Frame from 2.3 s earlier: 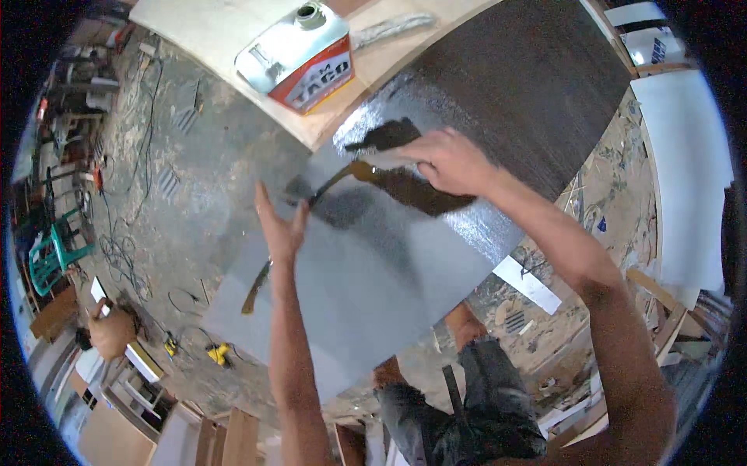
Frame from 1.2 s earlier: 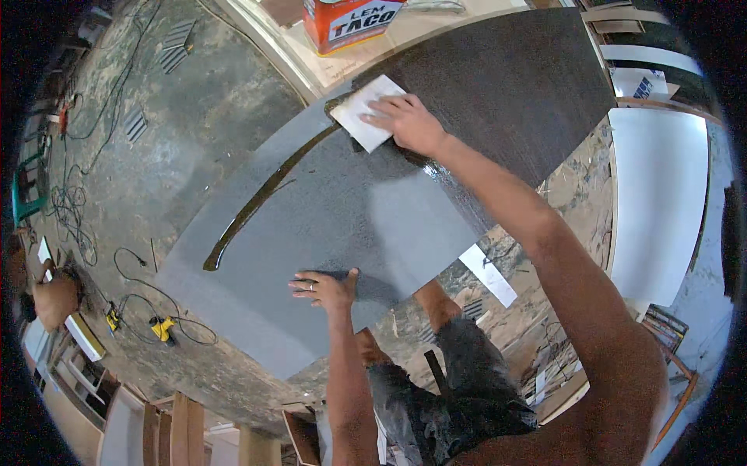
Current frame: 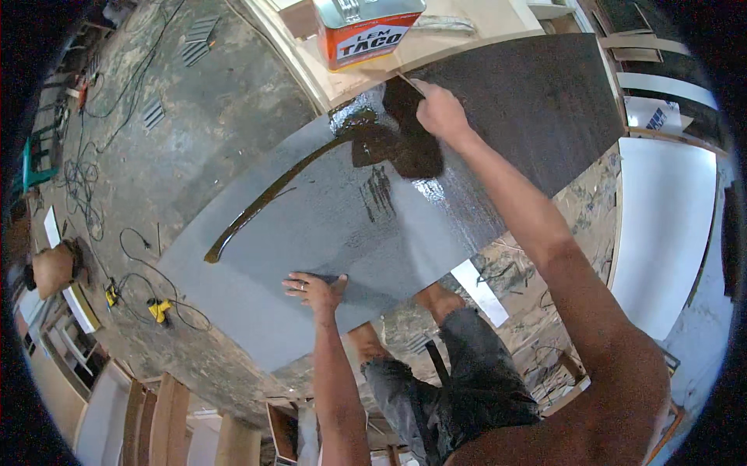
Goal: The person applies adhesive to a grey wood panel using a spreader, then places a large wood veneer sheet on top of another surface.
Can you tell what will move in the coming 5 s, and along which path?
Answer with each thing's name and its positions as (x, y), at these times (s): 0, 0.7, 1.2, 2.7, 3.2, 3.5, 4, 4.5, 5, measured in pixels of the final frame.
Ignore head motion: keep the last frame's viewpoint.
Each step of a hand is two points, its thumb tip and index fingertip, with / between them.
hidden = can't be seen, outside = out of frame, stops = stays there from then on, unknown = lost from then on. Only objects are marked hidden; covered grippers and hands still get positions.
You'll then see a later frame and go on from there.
white square glue spreader: (411, 85) (356, 115) (439, 233) (330, 135) (362, 215) (329, 146) (323, 147) (380, 274) (316, 143)
right hand: (424, 105)/(405, 84) (384, 122)/(357, 115) (456, 245)/(433, 240) (339, 155)/(318, 147) (368, 227)/(350, 219) (344, 164)/(322, 155) (338, 159)/(311, 150) (393, 263)/(370, 255) (342, 152)/(328, 142)

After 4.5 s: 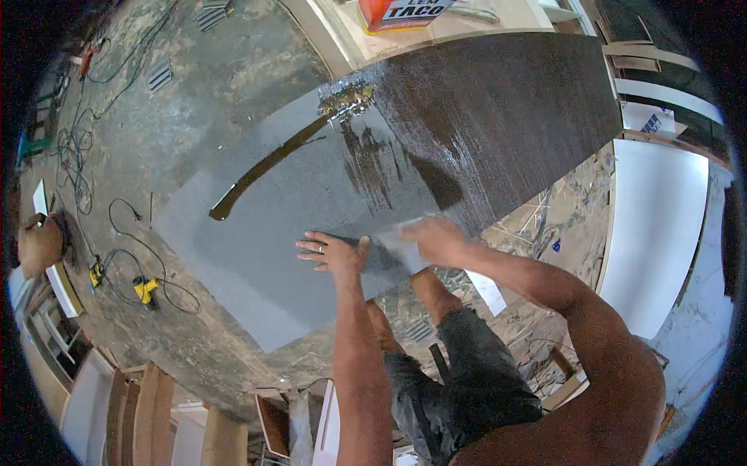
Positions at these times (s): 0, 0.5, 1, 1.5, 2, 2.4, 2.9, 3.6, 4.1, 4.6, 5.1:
white square glue spreader: (403, 234) (345, 94) (456, 273) (326, 135) (319, 123) (320, 124) (329, 124) (367, 207) (347, 77) (348, 179) (415, 291)
left hand: (366, 237)/(305, 232) (362, 236)/(303, 232) (366, 230)/(308, 221) (344, 251)/(289, 232) (346, 254)/(290, 235) (345, 258)/(291, 240) (344, 256)/(289, 239) (343, 256)/(290, 237) (249, 272)/(218, 274) (231, 276)/(214, 273) (229, 276)/(206, 271)
right hand: (417, 223)/(393, 213) (372, 105)/(356, 95) (470, 272)/(456, 268) (352, 155)/(325, 141) (332, 139)/(305, 129) (332, 140)/(306, 128) (342, 142)/(314, 130) (376, 225)/(351, 214) (371, 93)/(355, 74) (380, 184)/(357, 176) (439, 294)/(425, 284)

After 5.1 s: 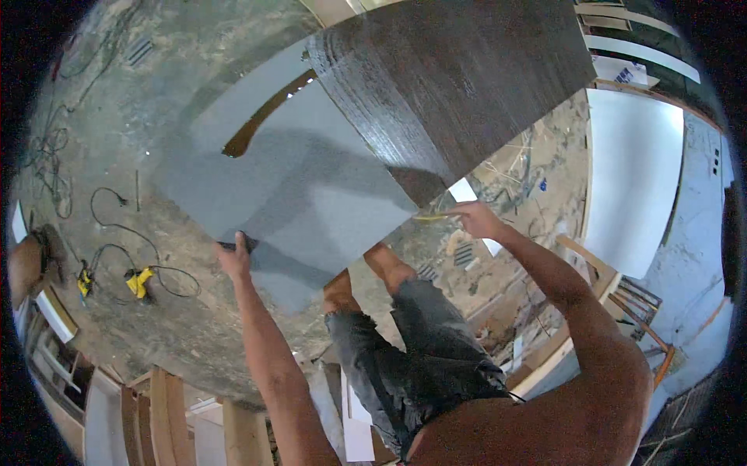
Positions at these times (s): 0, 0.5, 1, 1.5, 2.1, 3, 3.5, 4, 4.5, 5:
white square glue spreader: (438, 216) (311, 82) (311, 72) (311, 58) (298, 74) (329, 43) (293, 66) (387, 179) (382, 219) (249, 116)
right hand: (461, 216)/(446, 207) (329, 99)/(294, 90) (332, 85)/(300, 75) (330, 76)/(300, 63) (315, 88)/(286, 79) (346, 70)/(321, 50) (320, 71)/(299, 63) (402, 192)/(381, 186) (410, 236)/(386, 216) (278, 134)/(260, 110)

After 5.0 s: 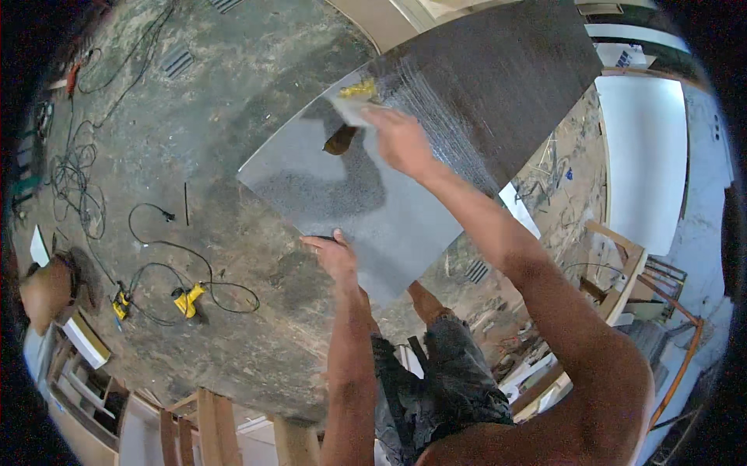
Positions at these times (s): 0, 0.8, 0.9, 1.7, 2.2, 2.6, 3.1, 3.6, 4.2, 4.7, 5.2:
white square glue spreader: (355, 111) (267, 151) (270, 151) (248, 179) (278, 173) (392, 193) (365, 130) (481, 250) (337, 224) (379, 195) (446, 278)
left hand: (336, 230)/(300, 238) (349, 234)/(312, 235) (348, 233)/(312, 233) (329, 231)/(322, 236) (334, 255)/(328, 257) (332, 252)/(321, 251) (316, 251)/(307, 252) (323, 240)/(312, 243) (322, 251)/(318, 256) (317, 245)/(311, 249) (325, 246)/(312, 250)
right hand: (385, 128)/(367, 105) (281, 164)/(286, 159) (282, 162)/(287, 156) (250, 190)/(252, 181) (322, 180)/(287, 168) (411, 201)/(388, 192) (391, 134)/(372, 130) (495, 245)/(484, 238) (354, 220)/(330, 217) (402, 202)/(380, 199) (468, 279)/(446, 274)

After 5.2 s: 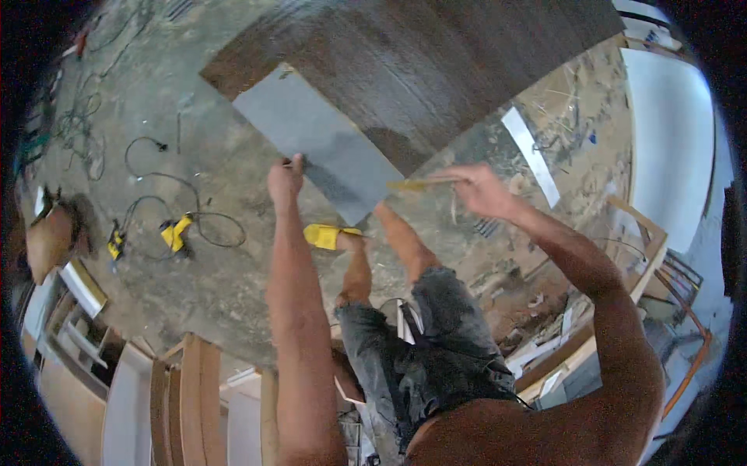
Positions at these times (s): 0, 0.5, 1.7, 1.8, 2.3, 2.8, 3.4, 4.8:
white square glue spreader: (427, 181) (285, 128) (299, 99) (287, 105) (262, 85) (256, 117) (283, 119) (357, 229)
left hand: (298, 157)/(287, 164) (301, 158)/(294, 163) (308, 162)/(302, 167) (309, 161)/(304, 166) (268, 258)/(265, 258) (243, 303)/(244, 308) (269, 297)/(275, 303) (267, 313)/(274, 319)
right hand: (457, 186)/(426, 174) (308, 134)/(274, 131) (325, 125)/(293, 108) (301, 122)/(272, 111) (278, 92)/(280, 78) (278, 144)/(257, 124) (298, 136)/(293, 123) (387, 246)/(365, 225)

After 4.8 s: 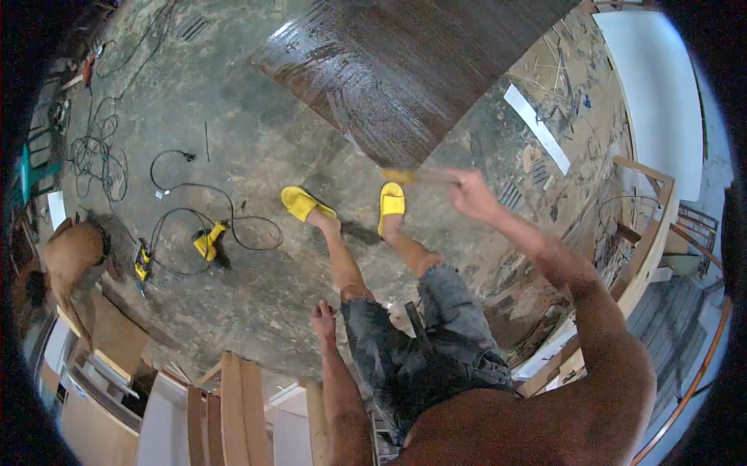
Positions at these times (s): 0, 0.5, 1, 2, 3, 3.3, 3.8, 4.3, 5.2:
white square glue spreader: (420, 176) (396, 97) (321, 159) outside hidden hidden hidden hidden hidden
left hand: (322, 298)/(329, 304) (300, 305)/(307, 312) (280, 297)/(288, 304) (156, 217)/(168, 224) (110, 14)/(112, 17) (139, 15)/(141, 21) outside unknown
right hand: (448, 188)/(427, 170) (402, 115)/(392, 96) (338, 162)/(331, 154) outside unknown

